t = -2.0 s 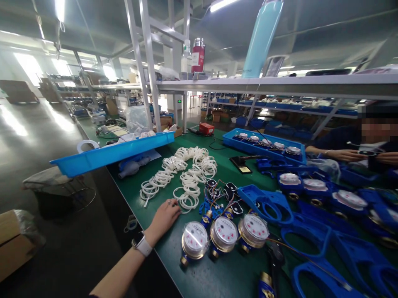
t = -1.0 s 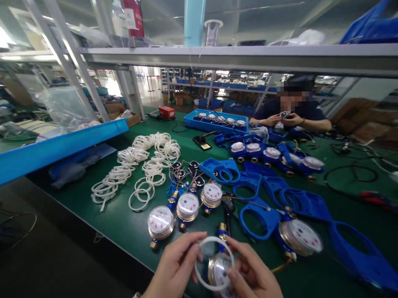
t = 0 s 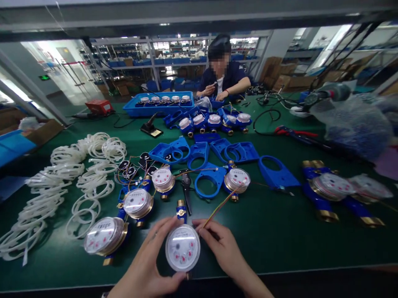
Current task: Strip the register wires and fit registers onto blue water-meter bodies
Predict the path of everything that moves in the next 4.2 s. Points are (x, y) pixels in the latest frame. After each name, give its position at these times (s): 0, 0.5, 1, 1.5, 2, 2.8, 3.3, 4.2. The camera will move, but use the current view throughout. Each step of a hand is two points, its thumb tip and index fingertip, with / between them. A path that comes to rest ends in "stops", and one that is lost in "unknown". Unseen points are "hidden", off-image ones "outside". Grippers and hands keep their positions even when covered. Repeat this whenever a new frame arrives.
white plastic ring: (183, 248) (183, 248) (182, 249) (184, 249) (183, 248) (182, 247) (175, 244) (153, 239)
blue water meter with register: (183, 247) (187, 243) (183, 240) (179, 242) (179, 248) (185, 253) (181, 247) (161, 239)
left hand: (177, 268)/(176, 221) (178, 267)/(172, 217) (183, 265)/(168, 224) (184, 267)/(171, 225) (188, 264)/(179, 228) (184, 270)/(179, 226) (174, 263)/(171, 225) (163, 255)/(147, 225)
right hand: (199, 228)/(192, 233) (197, 224)/(193, 232) (197, 231)/(194, 221) (197, 229)/(194, 220) (196, 232)/(188, 231) (190, 281)/(186, 226) (178, 279)/(181, 222) (168, 265)/(166, 225)

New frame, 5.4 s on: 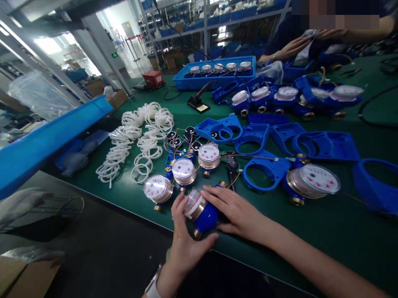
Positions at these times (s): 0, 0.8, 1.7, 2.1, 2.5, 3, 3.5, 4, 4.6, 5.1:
white plastic ring: (196, 205) (225, 230) (225, 232) (226, 232) (230, 231) (227, 232) (226, 231) (233, 232) (265, 231) (262, 231)
blue water meter with register: (201, 211) (225, 229) (222, 229) (224, 229) (228, 228) (224, 229) (224, 229) (230, 231) (255, 231) (252, 230)
left hand: (213, 230)/(188, 198) (216, 249)/(212, 205) (220, 270)/(212, 210) (218, 247)/(216, 209) (212, 222)/(220, 210) (208, 214)/(223, 215) (212, 230)/(214, 207) (244, 262)/(220, 205) (262, 259)/(246, 214) (255, 252)/(245, 213)
right hand: (219, 223)/(201, 194) (232, 248)/(229, 212) (248, 218)/(238, 205) (237, 215)/(228, 211) (223, 208)/(238, 219) (214, 205)/(232, 222) (225, 207)/(231, 208) (245, 246)/(219, 213) (264, 249)/(257, 213) (263, 253)/(254, 214)

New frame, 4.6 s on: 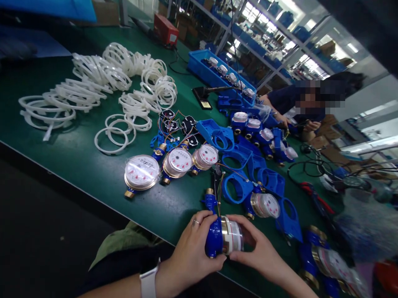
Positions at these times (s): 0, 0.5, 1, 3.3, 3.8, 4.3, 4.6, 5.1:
white plastic ring: (229, 236) (228, 236) (230, 228) hidden (283, 231) stops
blue water meter with register: (224, 236) (223, 236) (224, 228) hidden (282, 230) stops
white plastic ring: hidden hidden hidden (114, 139) (173, 214) (196, 219) (191, 217) (192, 220)
blue water meter with register: (263, 204) (263, 204) (263, 204) (263, 204) (192, 215) (193, 216) stops
left hand: (220, 259)/(217, 219) (215, 252)/(219, 218) (224, 247)/(213, 210) (115, 154)/(102, 127) (175, 238)/(172, 186) (191, 239)/(206, 200) (188, 235)/(202, 201) (196, 232)/(192, 200)
right hand: (229, 253)/(225, 219) (228, 256)/(224, 221) (231, 251)/(236, 208) unknown

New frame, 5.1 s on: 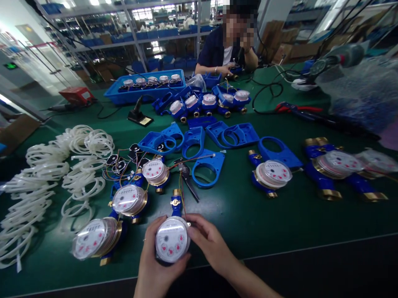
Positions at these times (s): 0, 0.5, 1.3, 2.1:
left hand: (183, 248)/(165, 221) (184, 249)/(166, 221) (158, 251)/(169, 219) (141, 244)/(156, 226)
right hand: (188, 227)/(182, 218) (188, 226)/(182, 220) (177, 233)/(182, 220) (180, 226)/(186, 203)

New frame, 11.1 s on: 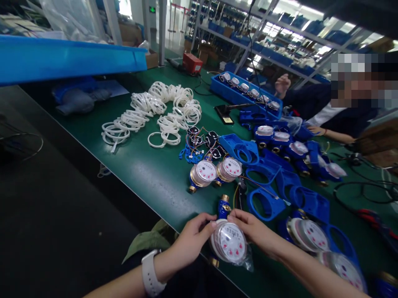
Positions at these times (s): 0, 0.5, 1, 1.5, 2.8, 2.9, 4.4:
white plastic ring: (228, 241) (235, 243) (252, 247) (253, 247) (247, 194) (248, 195) hidden
blue water meter with film-covered register: (228, 240) (235, 242) (247, 246) (249, 246) (244, 202) (245, 203) hidden
left hand: (216, 222)/(219, 222) (236, 269)/(226, 217) (247, 275)/(241, 226) (245, 270)/(244, 229) (251, 227)/(239, 184) (252, 231)/(239, 184) (172, 198)/(177, 185)
right hand: (225, 215)/(231, 224) (244, 261)/(248, 226) (258, 256)/(252, 229) (256, 254)/(248, 229) (244, 180)/(235, 185) (244, 181)/(235, 184) unknown

